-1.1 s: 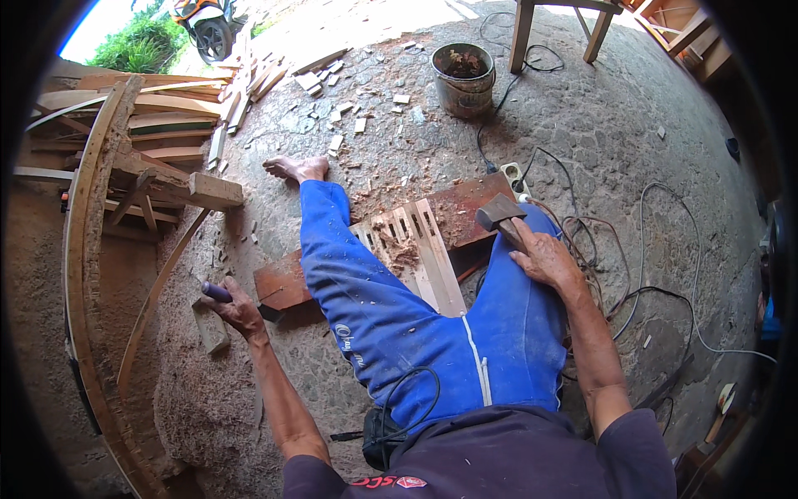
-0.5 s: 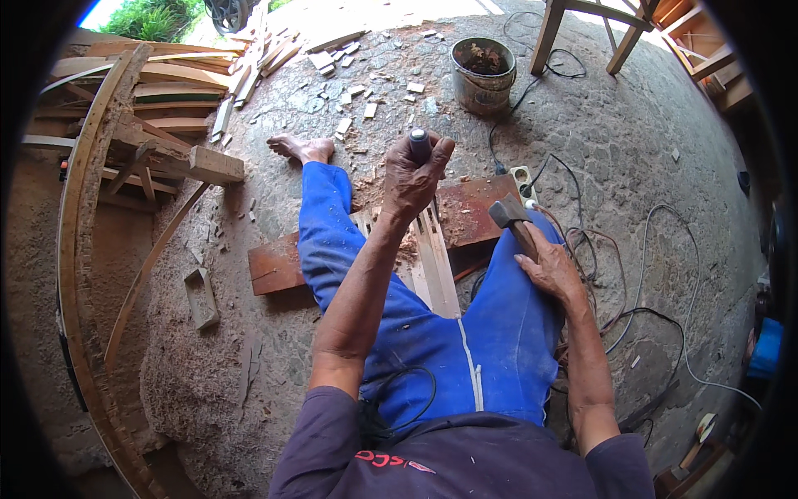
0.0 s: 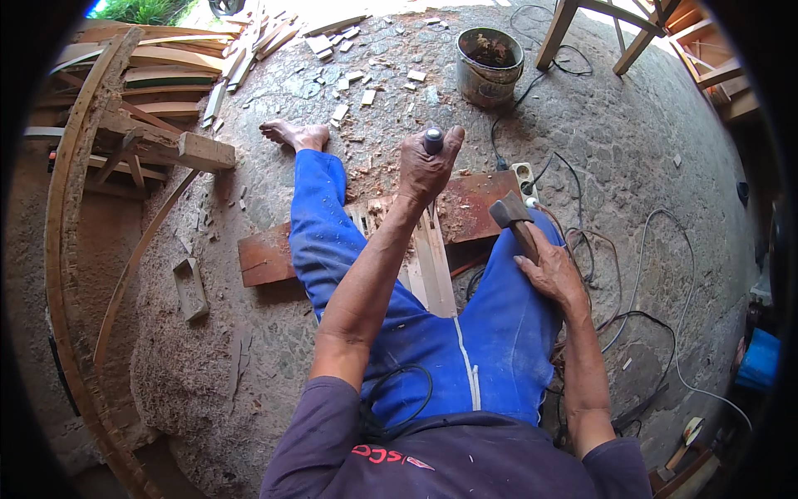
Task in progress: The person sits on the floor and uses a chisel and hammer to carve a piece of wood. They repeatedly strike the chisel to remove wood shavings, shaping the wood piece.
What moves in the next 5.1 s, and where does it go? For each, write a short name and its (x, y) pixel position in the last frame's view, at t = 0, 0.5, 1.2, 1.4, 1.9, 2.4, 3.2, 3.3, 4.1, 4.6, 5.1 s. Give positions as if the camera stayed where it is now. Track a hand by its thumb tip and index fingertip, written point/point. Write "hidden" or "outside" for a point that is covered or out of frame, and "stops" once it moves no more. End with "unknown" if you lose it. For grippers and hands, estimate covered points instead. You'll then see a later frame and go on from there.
chisel with dark purple handle: (431, 143) (429, 154) (445, 226) (407, 146) (431, 178) (427, 184) (402, 167) (403, 164) hidden hidden (401, 177)
hatchet with wooden handle: (517, 225) (518, 224) (467, 198) (487, 198) (525, 170) (518, 214) (524, 223) (523, 223) (435, 163) (438, 170) (504, 183)
left hand: (459, 132)/(445, 156) (453, 141)/(440, 165) (461, 200)/(456, 204) (438, 143)/(429, 166) (453, 167)/(442, 183) (453, 175)/(437, 185) (422, 146)/(417, 175) (422, 145)/(417, 173) (426, 158)/(421, 160) (443, 163)/(437, 157) (424, 161)/(417, 188)

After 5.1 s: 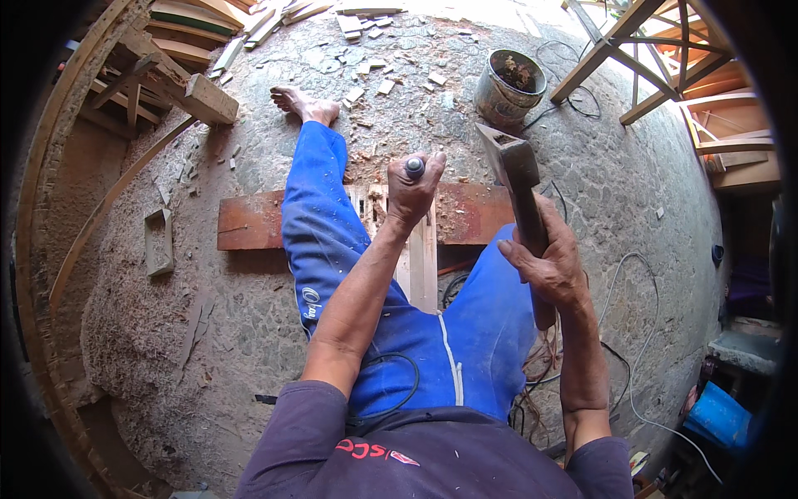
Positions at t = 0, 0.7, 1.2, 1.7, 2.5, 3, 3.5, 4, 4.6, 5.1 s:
chisel with dark purple handle: (414, 168) hidden hidden (417, 172) (441, 179) (416, 171) (417, 174) (432, 166) stops
hatchet with wooden handle: (521, 193) (460, 179) (468, 186) (501, 195) (563, 135) (503, 204) (518, 222) (497, 210) (457, 140) (458, 140)
left hand: (440, 158)/(427, 182) (449, 170)/(445, 171) (456, 178)/(456, 174) (442, 162)/(431, 185) (462, 173)/(451, 188) (449, 169)/(436, 192) (442, 159)/(429, 185) (452, 158)/(437, 178) (455, 165)/(454, 162) (457, 176)/(456, 170)
right hand: (500, 244)/(515, 192) (500, 225)/(483, 172) (507, 221)/(488, 180) (510, 237)/(514, 186) (517, 188)/(538, 124) (499, 244)/(508, 198) (502, 263)/(516, 218) (492, 252)/(503, 202) (486, 196)/(484, 149) (484, 203)/(483, 161)

